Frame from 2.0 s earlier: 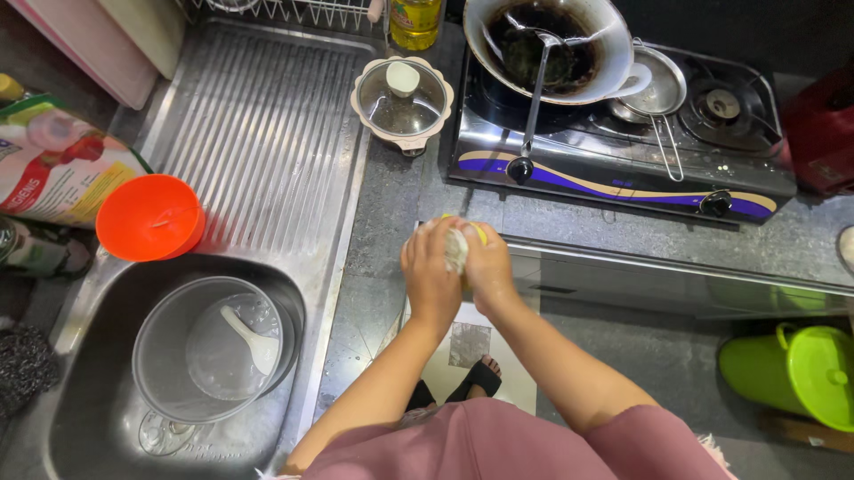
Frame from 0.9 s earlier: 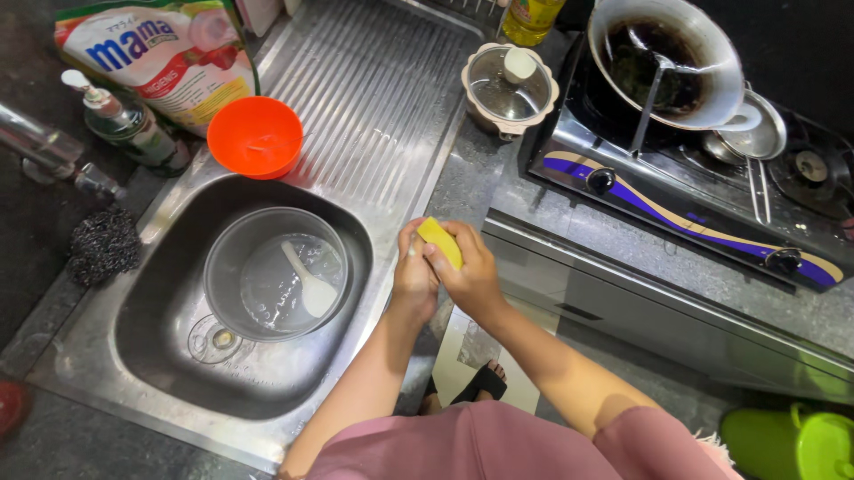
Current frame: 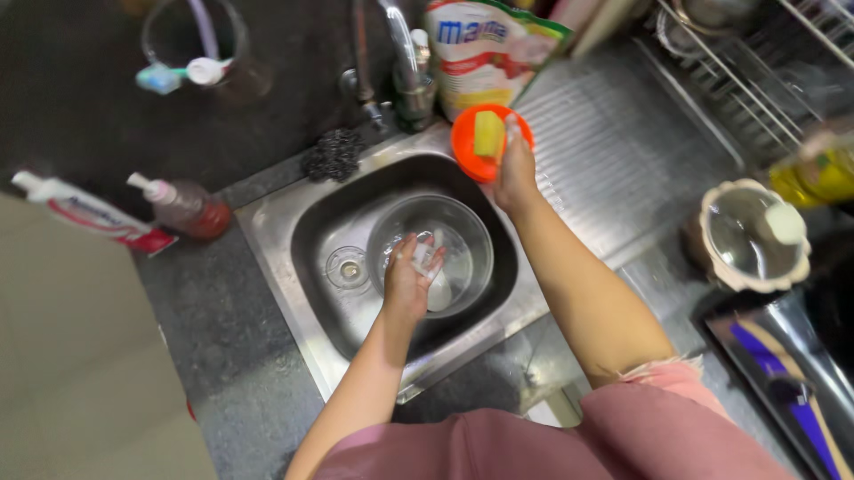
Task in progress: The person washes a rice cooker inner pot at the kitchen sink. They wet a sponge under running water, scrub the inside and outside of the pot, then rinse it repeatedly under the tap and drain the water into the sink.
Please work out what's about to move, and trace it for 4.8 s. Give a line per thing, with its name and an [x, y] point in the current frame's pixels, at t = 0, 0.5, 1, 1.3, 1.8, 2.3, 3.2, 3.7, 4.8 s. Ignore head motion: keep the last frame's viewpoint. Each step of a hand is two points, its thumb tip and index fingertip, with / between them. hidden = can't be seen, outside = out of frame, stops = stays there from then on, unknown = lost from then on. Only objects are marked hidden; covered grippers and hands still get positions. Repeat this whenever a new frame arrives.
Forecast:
small clear plastic cup: [426, 257] [412, 240] [406, 233] hidden hidden hidden [413, 199] [413, 202] [424, 203]
left hand: [413, 240]/[415, 235] [398, 226]/[399, 220] [394, 215]/[404, 212] [404, 207]/[412, 205] [411, 194]/[425, 195] [402, 179]/[421, 172] [397, 179]/[417, 174] [390, 190]/[421, 190] [421, 190]/[422, 184]
right hand: [507, 121]/[494, 119] [384, 107]/[384, 111] [391, 184]/[381, 177] [407, 200]/[405, 199] [396, 181]/[394, 179] [397, 162]/[390, 164] [414, 161]/[410, 163] [416, 212]/[412, 191] [441, 208]/[429, 195]

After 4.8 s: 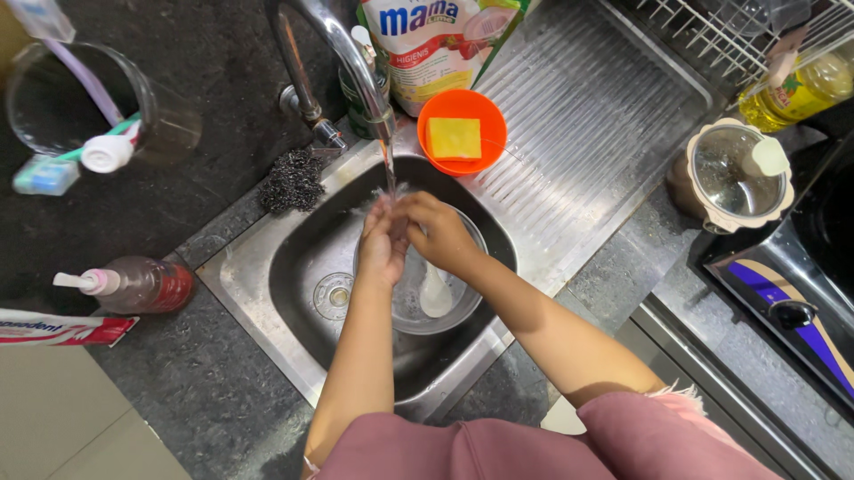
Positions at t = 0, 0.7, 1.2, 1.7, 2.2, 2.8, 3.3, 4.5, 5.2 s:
small clear plastic cup: [394, 220] [386, 227] [386, 236] [381, 230] [400, 227] [394, 218] [379, 212] [396, 215] [399, 222]
left hand: [387, 205]/[386, 196] [358, 213]/[381, 214] [369, 216]/[384, 203] [354, 212]/[386, 200] [379, 211]/[385, 200] [373, 213]/[375, 206] [365, 212]/[359, 203] [378, 215]/[382, 205] [390, 232]/[397, 232]
right hand: [414, 226]/[398, 215] [391, 217]/[389, 219] [381, 213]/[373, 213] [383, 216]/[372, 206] [406, 211]/[396, 210] [403, 202]/[390, 208] [390, 195]/[377, 204] [395, 225]/[397, 208] [400, 230]/[406, 205]

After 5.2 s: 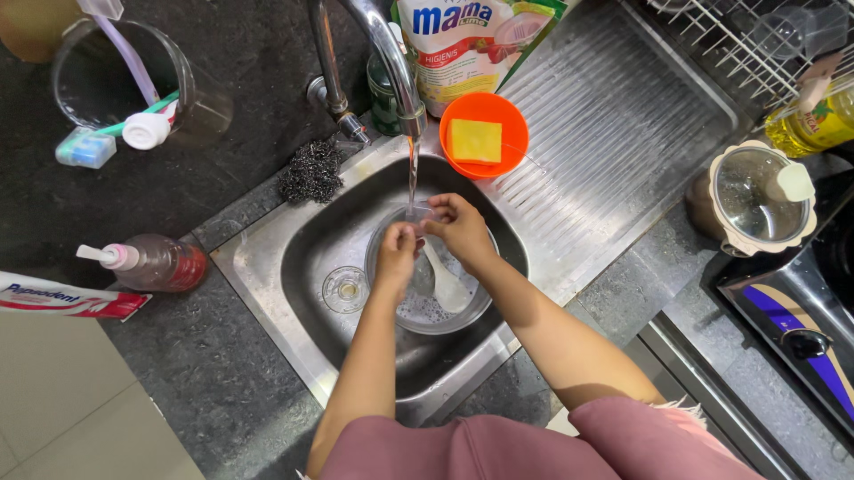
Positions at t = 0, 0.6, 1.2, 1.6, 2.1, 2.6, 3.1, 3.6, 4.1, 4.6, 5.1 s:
yellow sponge: [475, 140] [475, 140] [475, 140] [475, 140] [475, 140] [475, 140] [475, 140] [475, 140] [462, 127] [502, 106] [448, 222]
small clear plastic cup: [420, 219] [444, 247] [489, 246] [636, 270] stops
white rice paddle: [447, 284] [447, 284] [447, 284] [447, 284] [447, 284] [447, 284] [447, 284] [429, 261] [432, 261] [423, 230] [443, 239]
left hand: [411, 227]/[417, 228] [440, 241]/[443, 241] [454, 245]/[458, 236] [467, 234]/[471, 228] [430, 198]/[431, 191] [385, 179]/[389, 165] [411, 179]/[415, 183] [424, 289]/[432, 263] [423, 270]/[424, 254] [415, 262]/[406, 234] [438, 253]/[439, 256]
right hand: [422, 226]/[429, 202] [446, 242]/[448, 209] [494, 258]/[495, 238] [629, 280]/[628, 262] [560, 253]/[554, 243] [387, 176]/[380, 181] [341, 152]/[325, 144] [417, 127]/[416, 124] [464, 150]/[472, 120] [505, 101]/[499, 78] [447, 235]/[448, 217]

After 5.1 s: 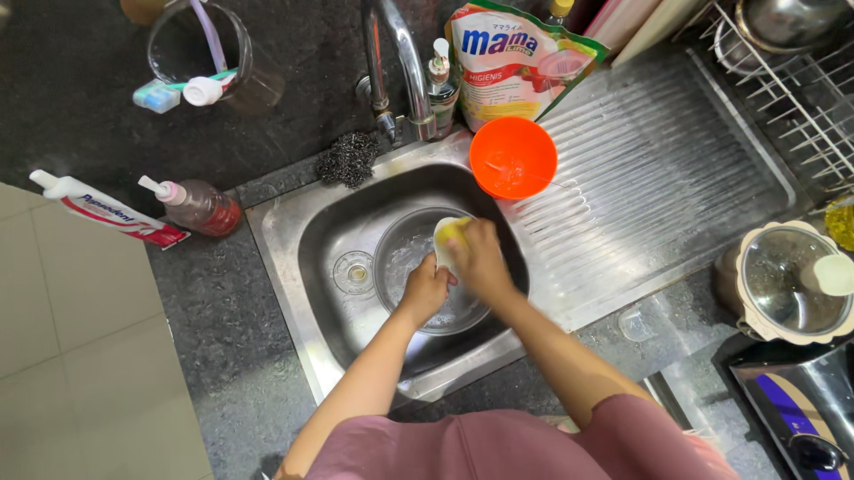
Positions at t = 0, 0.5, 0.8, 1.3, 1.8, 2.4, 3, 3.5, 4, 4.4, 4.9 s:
yellow sponge: [454, 233] [438, 258] [441, 248] [449, 226] [462, 229] [438, 255] [466, 240] [473, 246] [498, 167] stops
white rice paddle: [444, 248] [450, 247] [450, 247] [453, 265] [450, 262] [441, 246] [417, 232] [400, 222] [411, 216] [385, 209] [395, 217]
left hand: [441, 260]/[443, 264] [443, 276]/[451, 259] [446, 276]/[453, 265] [431, 278]/[431, 274] [437, 263]/[425, 266] [431, 239]/[421, 227] [402, 206]/[412, 204] [377, 196]/[385, 193] [420, 205]/[408, 191] [402, 212]/[397, 197] [417, 223]/[413, 209]
right hand: [450, 245]/[454, 229] [449, 265]/[442, 254] [450, 260]/[445, 249] [451, 221]/[446, 217] [447, 242]/[454, 229] [442, 231]/[437, 241] [462, 232]/[468, 233] [473, 255]/[482, 235] [453, 140]/[469, 123] [364, 129]/[368, 129] [411, 185]/[405, 184]

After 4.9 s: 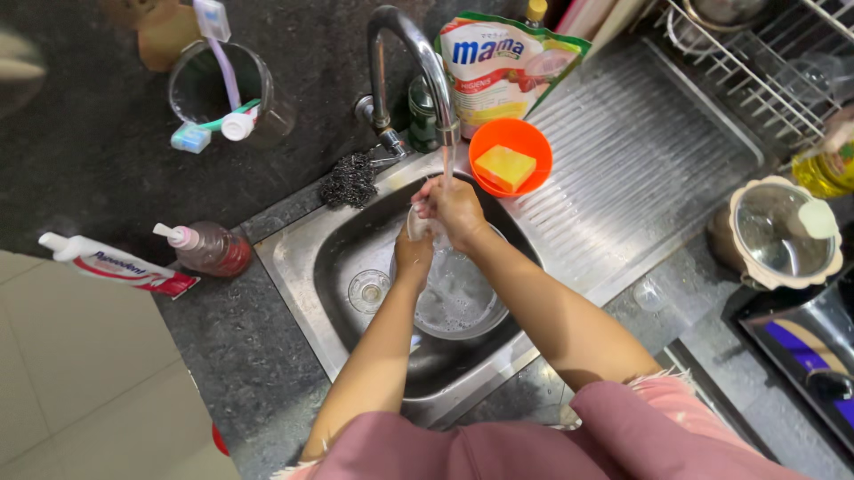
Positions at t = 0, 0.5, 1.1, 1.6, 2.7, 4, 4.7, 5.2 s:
white rice paddle: [419, 225] [435, 222] [429, 220] [439, 240] [440, 243] [398, 229] [432, 238] [432, 233]
left hand: [433, 230]/[426, 217] [446, 220]/[432, 202] [445, 218]/[432, 203] [449, 228]/[440, 220] [433, 223]/[434, 219] [359, 218]/[378, 213] [435, 230]/[426, 219] [439, 233]/[436, 226]
right hand: [429, 192]/[422, 192] [434, 191]/[440, 194] [431, 190]/[422, 199] [423, 206]/[413, 207] [428, 209]/[417, 204] [441, 240]/[441, 244] [426, 205]/[418, 212] [432, 210]/[431, 213]

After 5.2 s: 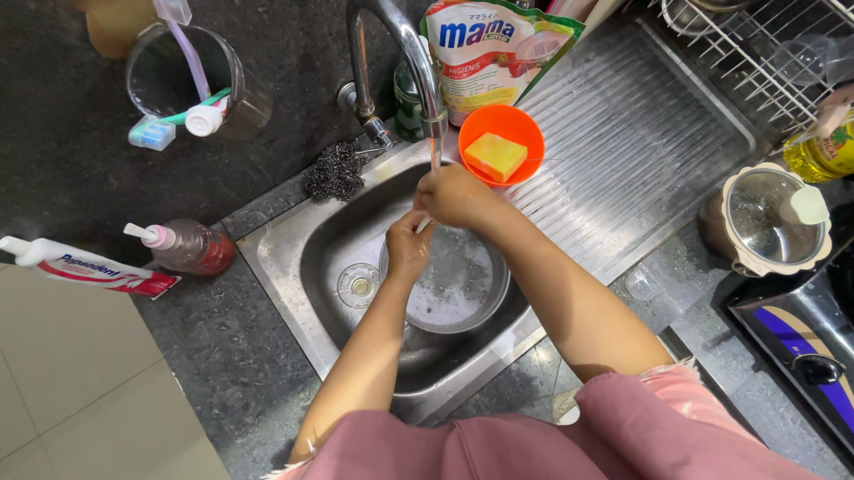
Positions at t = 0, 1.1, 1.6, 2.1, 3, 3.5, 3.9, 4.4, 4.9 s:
white rice paddle: [423, 224] [433, 225] [437, 223] [446, 206] [457, 234] [476, 275] [486, 279] outside hidden
left hand: [430, 223]/[428, 216] [434, 218]/[432, 199] [438, 209]/[441, 208] [449, 209]/[452, 188] [463, 237]/[447, 215] [454, 271]/[444, 252] [462, 261]/[456, 241] [484, 239]/[480, 223] [523, 188]/[512, 175]
right hand: [422, 202]/[421, 204] [422, 199]/[420, 206] [421, 186]/[416, 198] [369, 158]/[356, 155] [473, 234]/[468, 223] [507, 290]/[509, 286] [537, 313]/[535, 303] outside unknown

